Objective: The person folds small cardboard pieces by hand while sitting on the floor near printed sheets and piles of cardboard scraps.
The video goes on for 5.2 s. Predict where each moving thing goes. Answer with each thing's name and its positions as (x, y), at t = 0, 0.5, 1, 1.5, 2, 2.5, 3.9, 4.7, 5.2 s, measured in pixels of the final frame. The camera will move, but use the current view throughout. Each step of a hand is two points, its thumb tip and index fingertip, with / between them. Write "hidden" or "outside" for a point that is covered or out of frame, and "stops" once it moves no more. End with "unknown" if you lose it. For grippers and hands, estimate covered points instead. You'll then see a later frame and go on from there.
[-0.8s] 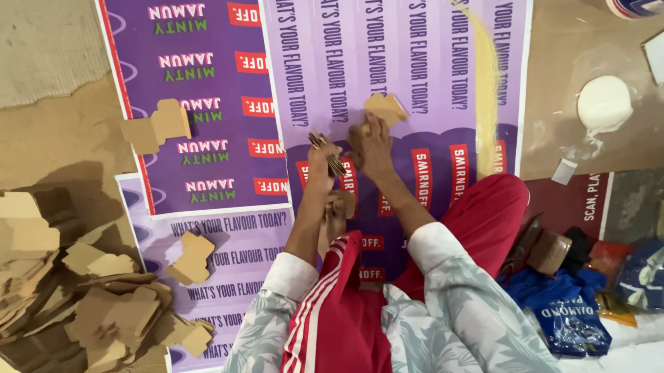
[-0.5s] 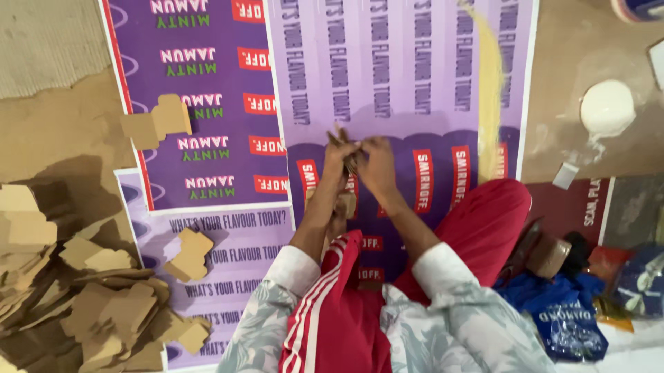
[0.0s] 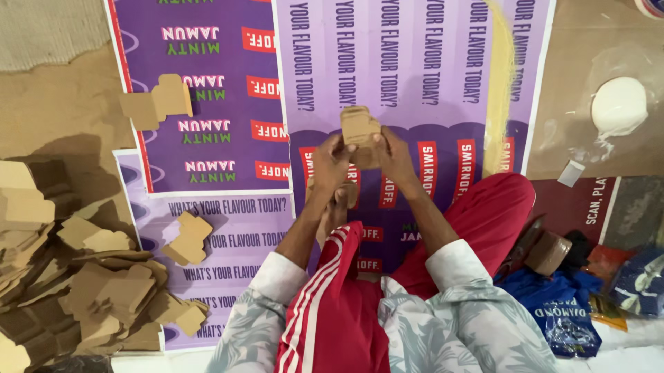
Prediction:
stack of small brown cardboard cutouts: (361, 135) (340, 141) (338, 149) (343, 134) (344, 138) (357, 158) (339, 164) (334, 169) (385, 160)
flat stack of brown cardboard cutouts: (341, 194) (341, 194) (341, 194) (338, 184) (336, 190) (353, 181) hidden hidden hidden
left hand: (351, 146)/(353, 139) (332, 152)/(332, 131) (325, 157)/(329, 138) (331, 181)/(326, 171) (334, 192)/(329, 177) (351, 183)/(347, 149) (333, 164)/(335, 151) (331, 152)/(331, 146) (326, 151)/(321, 139)
right hand: (374, 137)/(378, 128) (349, 150)/(373, 117) (345, 162)/(352, 127) (356, 137)/(359, 131) (354, 142)/(358, 135) (361, 151)/(356, 143) (353, 151)/(354, 149) (336, 188)/(336, 151) (374, 178)/(398, 157)

